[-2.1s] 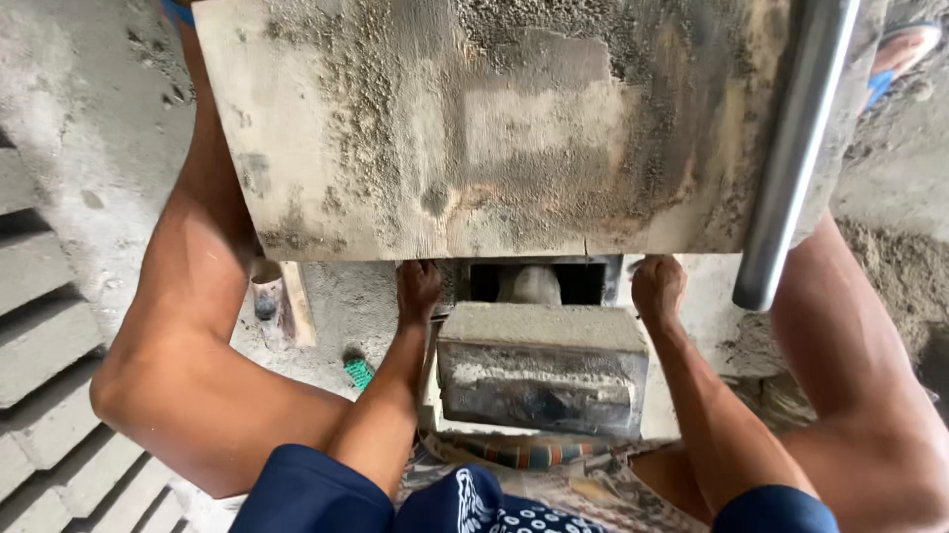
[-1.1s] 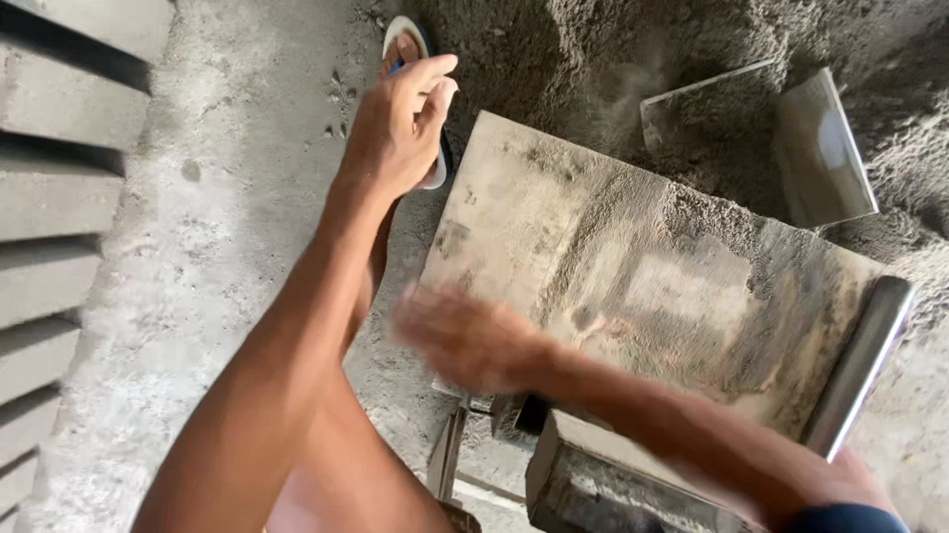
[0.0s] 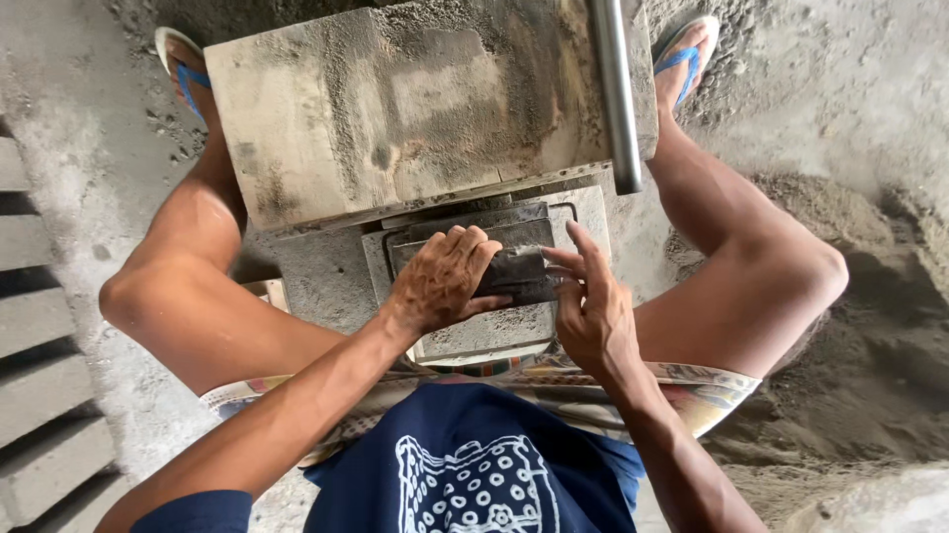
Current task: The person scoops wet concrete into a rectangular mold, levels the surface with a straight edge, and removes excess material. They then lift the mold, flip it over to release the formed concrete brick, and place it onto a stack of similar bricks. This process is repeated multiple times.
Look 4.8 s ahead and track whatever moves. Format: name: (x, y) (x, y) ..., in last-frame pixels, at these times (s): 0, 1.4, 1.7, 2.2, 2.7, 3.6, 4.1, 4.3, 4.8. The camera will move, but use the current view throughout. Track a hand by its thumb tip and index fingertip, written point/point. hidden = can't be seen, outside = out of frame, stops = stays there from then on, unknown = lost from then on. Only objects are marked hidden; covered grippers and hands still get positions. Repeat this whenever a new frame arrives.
metal press plate with handle: (482, 266) (285, 132) stops
fresh concrete brick: (489, 308) (489, 308) (488, 278) (483, 242) hidden hidden hidden outside outside
left hand: (511, 311)/(495, 252) (325, 178)/(347, 200) (369, 237)/(397, 249) (348, 198)/(385, 215) unknown
right hand: (574, 286)/(571, 222) (511, 128)/(500, 110) (575, 218)/(560, 240) (555, 180)/(527, 199) unknown

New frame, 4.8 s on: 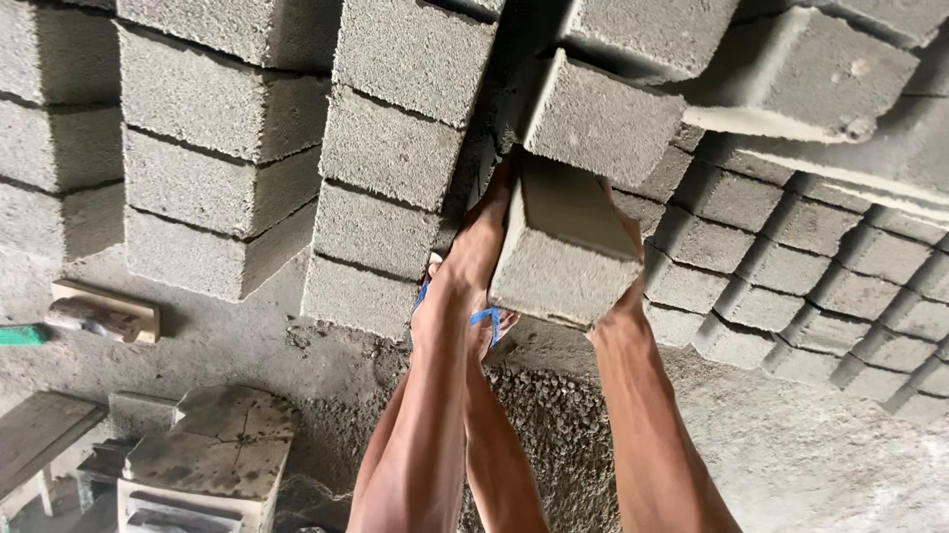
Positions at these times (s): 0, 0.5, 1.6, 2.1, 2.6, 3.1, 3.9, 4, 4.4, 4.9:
fresh concrete brick: (566, 244) (570, 204) (555, 227) (555, 227) hidden hidden hidden hidden hidden hidden
black base plate: hidden hidden (562, 277) outside hidden outside outside outside outside outside
left hand: (505, 224)/(509, 201) (481, 136)/(501, 146) (491, 238)/(491, 209) outside unknown
right hand: (626, 242)/(616, 213) (627, 221)/(614, 204) (595, 274)/(577, 265) unknown

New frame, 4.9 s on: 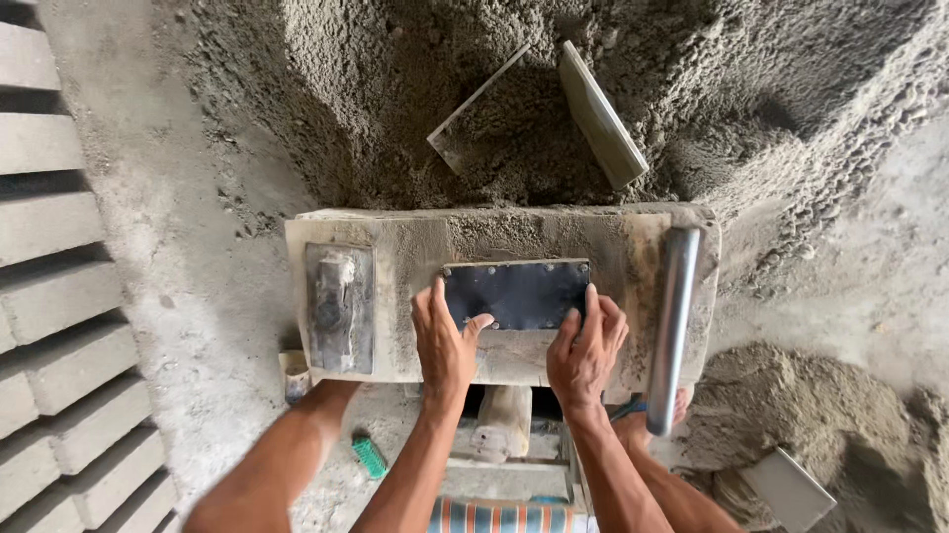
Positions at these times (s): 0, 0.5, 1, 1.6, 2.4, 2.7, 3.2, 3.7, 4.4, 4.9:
black base plate: (516, 295) (512, 318) (514, 322) (514, 322) (514, 322) (514, 322) hidden hidden hidden hidden
rectangular metal brick mold: (512, 412) (512, 412) (512, 412) (516, 384) (518, 320) (529, 314) (539, 308) stops
flat scraper plate: (480, 111) (480, 111) (480, 111) (480, 111) (480, 111) (480, 111) (502, 72) outside outside (450, 114)
flat scraper plate: (602, 116) (602, 116) (602, 116) (602, 116) (602, 116) (602, 116) (592, 68) outside outside (624, 82)
left hand: (494, 323)/(440, 283) (475, 345)/(426, 312) (451, 408)/(446, 413) (436, 377)/(431, 383) (363, 309)/(385, 315) (380, 292)/(390, 298) (495, 109)/(476, 93) outside outside (443, 130)/(439, 137)
right hand: (581, 314)/(591, 287) (571, 351)/(587, 333) (551, 421)/(556, 419) (588, 394)/(599, 377) (682, 308)/(656, 325) (683, 304)/(658, 321) (611, 116)/(626, 90) outside (690, 17)/(691, 1) (626, 103)/(633, 126)

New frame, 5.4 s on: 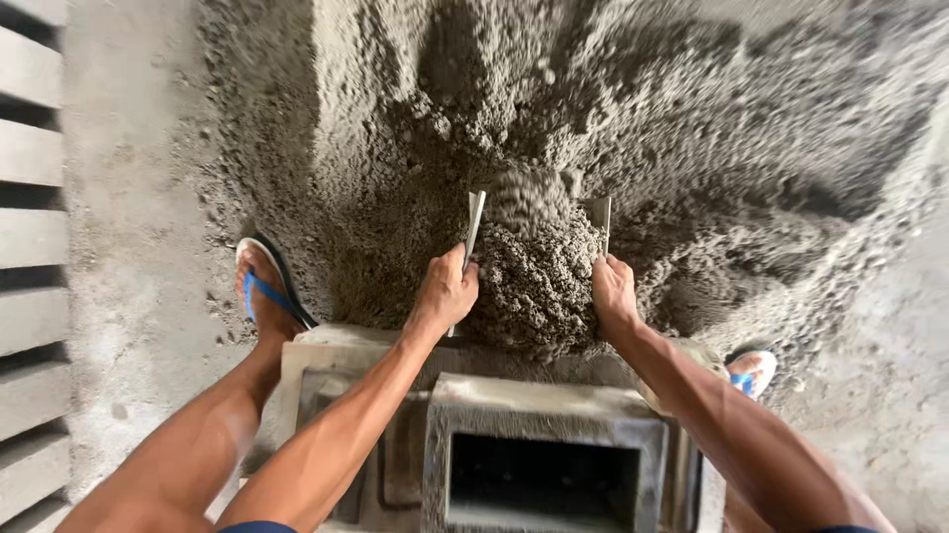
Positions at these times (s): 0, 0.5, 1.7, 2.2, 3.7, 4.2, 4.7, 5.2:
flat scraper plate: (470, 244) (466, 324) (554, 526) (437, 318) (579, 525) (366, 433) (560, 249) (525, 295)
flat scraper plate: (599, 237) (694, 283) outside (521, 367) outside (738, 518) (596, 237) (624, 292)
left hand: (473, 278)/(470, 267) (463, 375)/(466, 358) outside/(534, 514) (436, 355)/(427, 315) outside/(572, 522) (364, 464)/(354, 426) (521, 284)/(527, 254) (374, 392)/(386, 386)
right hand: (604, 268)/(590, 280) (672, 339)/(649, 349) outside (569, 376)/(562, 362) outside outside (611, 294)/(621, 273) (502, 390)/(488, 359)

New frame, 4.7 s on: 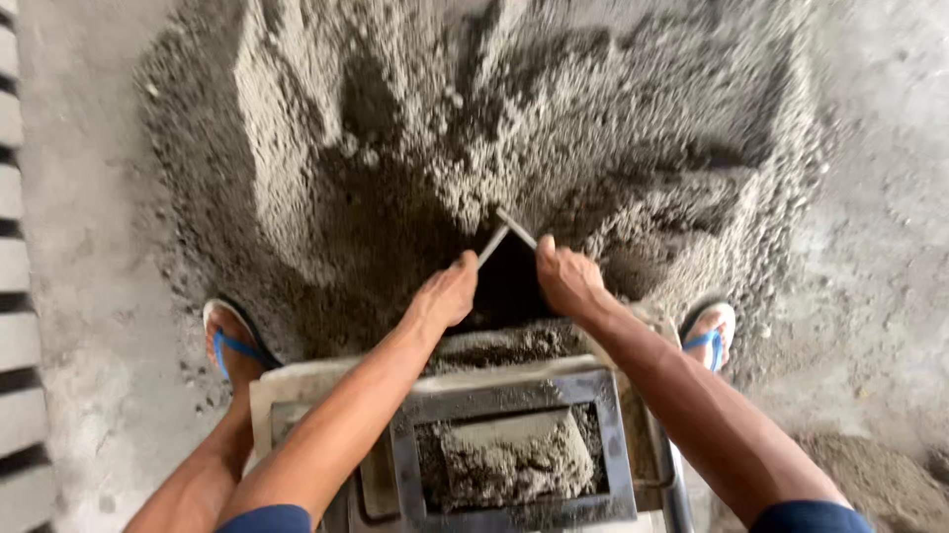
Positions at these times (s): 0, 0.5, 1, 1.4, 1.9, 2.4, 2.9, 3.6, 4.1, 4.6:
flat scraper plate: (489, 249) (461, 292) stops
flat scraper plate: (520, 232) (551, 274) stops
steel pipe: (675, 496) (675, 496) (675, 496) (675, 496) (675, 496) (662, 434) (685, 519) outside outside outside
left hand: (460, 287)/(461, 260) (319, 398)/(331, 391) outside outside outside outside/(569, 507) outside/(575, 480) outside/(446, 454) outside/(449, 445) outside/(449, 459)
right hand: (546, 281)/(552, 262) (434, 368)/(419, 344) outside outside outside (660, 513)/(691, 492) outside outside outside outside

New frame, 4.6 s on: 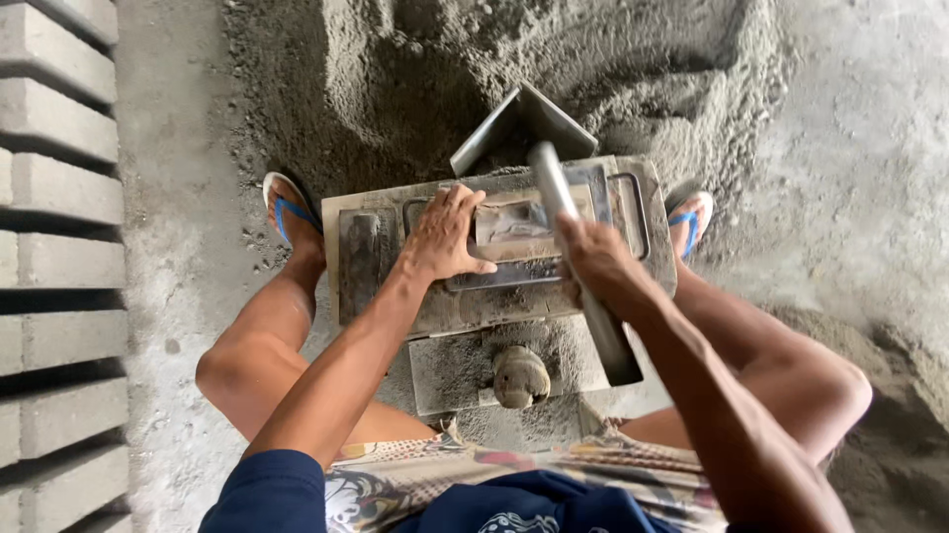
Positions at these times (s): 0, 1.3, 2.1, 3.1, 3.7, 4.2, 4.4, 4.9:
wooden tamper block with handle: (509, 227) (521, 229) (518, 221) (532, 216) (197, 354) (272, 435) stops
steel pipe: (584, 264) (568, 279) (558, 283) (618, 229) (618, 229) hidden hidden hidden
left hand: (492, 281)/(481, 207) (498, 275)/(481, 204) (501, 272)/(480, 201) (543, 245)/(536, 202) (243, 353)/(204, 331) (349, 399)/(338, 388) (387, 392)/(380, 384) (329, 365)/(324, 365)
right hand: (565, 220)/(554, 258) (553, 239)/(548, 275) (562, 253)/(548, 294) (585, 202)/(579, 189) (201, 335)/(213, 327) (295, 373)/(298, 361) (302, 384)/(303, 377) (258, 354)/(250, 347)

